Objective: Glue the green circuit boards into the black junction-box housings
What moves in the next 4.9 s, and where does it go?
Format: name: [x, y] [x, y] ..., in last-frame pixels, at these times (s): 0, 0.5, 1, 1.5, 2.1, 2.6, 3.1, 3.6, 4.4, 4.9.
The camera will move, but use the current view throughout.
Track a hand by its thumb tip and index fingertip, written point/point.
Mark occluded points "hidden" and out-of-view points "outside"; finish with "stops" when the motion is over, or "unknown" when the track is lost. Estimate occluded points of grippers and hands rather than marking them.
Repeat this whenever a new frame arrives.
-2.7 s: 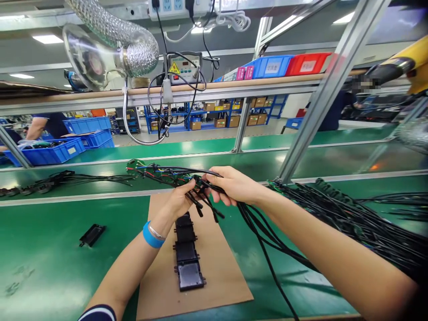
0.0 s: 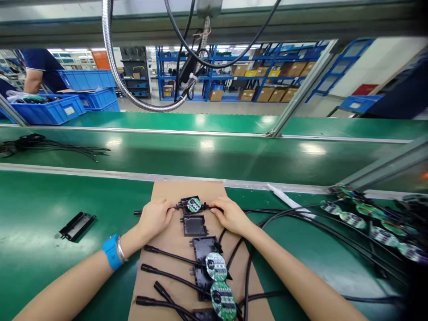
round green circuit board with black cables: [216, 266] [216, 266] [205, 248] [193, 224] stops
round green circuit board with black cables: [223, 300] [223, 300] [223, 300] [223, 300] outside [198, 246] [194, 245] stops
round green circuit board with black cables: hidden outside outside outside outside outside outside [194, 277] stops
round green circuit board with black cables: hidden hidden hidden hidden hidden outside outside outside outside [178, 318]
left hand: [171, 209]/[171, 212] [169, 214]/[171, 212] [181, 239]/[183, 241] [182, 254]/[187, 243] [166, 269]/[171, 272] [163, 241]/[166, 239] outside/[183, 316] [168, 272]/[168, 275] [153, 310]/[163, 304] [131, 304]/[127, 319]
right hand: [215, 208]/[209, 209] [213, 216]/[208, 214] [213, 256]/[209, 242] [219, 239]/[218, 240] [211, 302]/[218, 300] [212, 242]/[207, 236] outside [218, 275]/[210, 268] outside [219, 312]/outside

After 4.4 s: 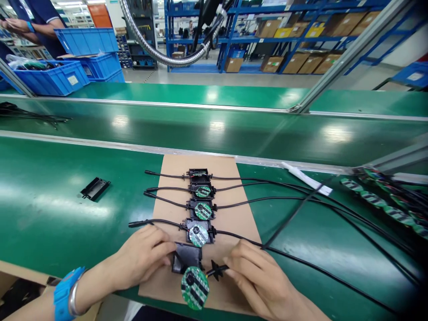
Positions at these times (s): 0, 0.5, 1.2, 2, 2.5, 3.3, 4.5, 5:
round green circuit board with black cables: [195, 287] [188, 262] [200, 258] stops
white glue tube: [307, 179] [307, 179] [301, 167] [225, 156] [216, 140] [205, 150] [221, 157] [213, 170]
left hand: [167, 254]/[175, 251] [148, 249]/[145, 259] [187, 223]/[186, 228] [217, 167]/[215, 176] [204, 198]/[208, 182] [204, 198]/[208, 183] [208, 215]/[211, 202] [203, 217]/[210, 204]
right hand: [236, 270]/[228, 269] [224, 261]/[227, 275] [301, 155]/[305, 151] [215, 175]/[196, 157] [212, 122]/[209, 132] [201, 130]/[200, 147] [221, 135]/[213, 152] [209, 151]/[204, 167]

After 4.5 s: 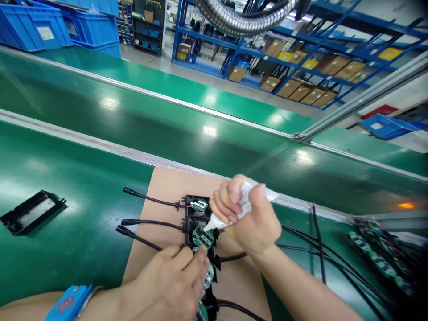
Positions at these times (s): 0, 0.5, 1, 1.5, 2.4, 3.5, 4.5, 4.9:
round green circuit board with black cables: [209, 274] [209, 274] [209, 274] [201, 270] [201, 271] [198, 268] stops
round green circuit board with black cables: [202, 312] [202, 312] [202, 312] [202, 312] [202, 312] [190, 310] stops
white glue tube: [241, 203] [221, 218] [231, 218] [279, 255] [254, 302] hidden hidden outside
left hand: [204, 285]/[210, 257] [197, 286]/[208, 260] [195, 293]/[207, 264] [197, 318]/[206, 295] outside/[197, 298] outside outside outside
right hand: [260, 180]/[236, 201] [233, 202]/[217, 221] [243, 201]/[227, 219] [295, 234]/[265, 250] [255, 272]/[243, 285] outside outside outside

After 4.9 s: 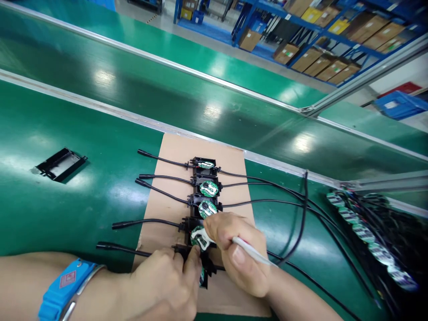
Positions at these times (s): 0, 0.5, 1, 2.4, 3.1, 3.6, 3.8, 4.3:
round green circuit board with black cables: [202, 276] [193, 274] [193, 272] [191, 275] [191, 275] [191, 275] [191, 274] [197, 280]
white glue tube: [239, 244] outside outside hidden [307, 151] [276, 165] [281, 176] [281, 176]
left hand: [190, 289]/[198, 264] outside/[191, 316] outside/[189, 304] outside [239, 251]/[228, 223] [156, 256]/[166, 241] [157, 267]/[167, 261] [168, 279]/[175, 275]
right hand: [232, 249]/[226, 253] outside outside unknown

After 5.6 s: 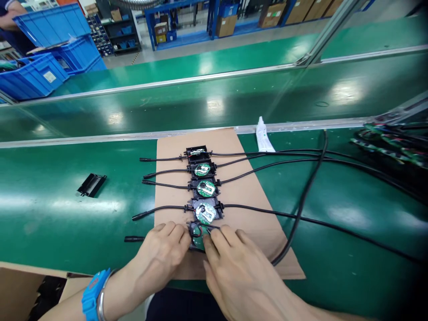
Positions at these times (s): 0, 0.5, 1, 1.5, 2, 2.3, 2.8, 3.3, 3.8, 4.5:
left hand: [179, 239]/[185, 244] [181, 237]/[190, 233] [194, 253]/[204, 256] [194, 258]/[216, 240] [196, 262]/[218, 243] [202, 266]/[219, 245] [180, 210]/[183, 214] [189, 208]/[189, 214] [191, 207]/[194, 211] [190, 215]/[196, 212]
right hand: [211, 259]/[205, 246] [206, 255]/[199, 246] [232, 265]/[225, 271] [235, 247]/[232, 257] [230, 241]/[226, 244] [231, 239]/[223, 247] [244, 216]/[236, 216] [235, 220]/[226, 223] [226, 226]/[208, 210] [223, 225]/[208, 209]

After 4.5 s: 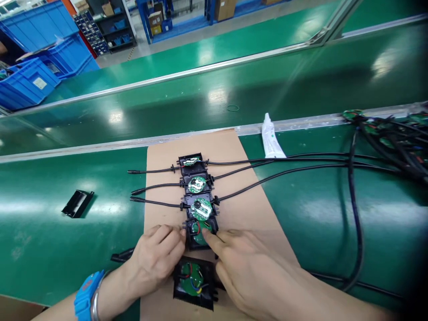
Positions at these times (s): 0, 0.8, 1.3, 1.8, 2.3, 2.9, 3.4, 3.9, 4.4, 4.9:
round green circuit board with black cables: [201, 232] [204, 233] [206, 233] [205, 230] [200, 242] stops
left hand: [180, 245]/[189, 238] [192, 250]/[203, 252] [195, 262]/[216, 240] [198, 260]/[216, 239] [172, 210]/[174, 214] [178, 208]/[185, 211] [180, 211]/[183, 216] [176, 216]/[180, 219] [190, 220]/[200, 220] [188, 225]/[205, 219]
right hand: [220, 257]/[203, 232] [230, 254]/[228, 261] [234, 241]/[227, 249] [231, 238]/[221, 242] [233, 204]/[224, 204] [226, 216]/[215, 216] [215, 218]/[205, 213] [212, 221]/[208, 224] [228, 222]/[220, 216] [220, 201]/[227, 220]

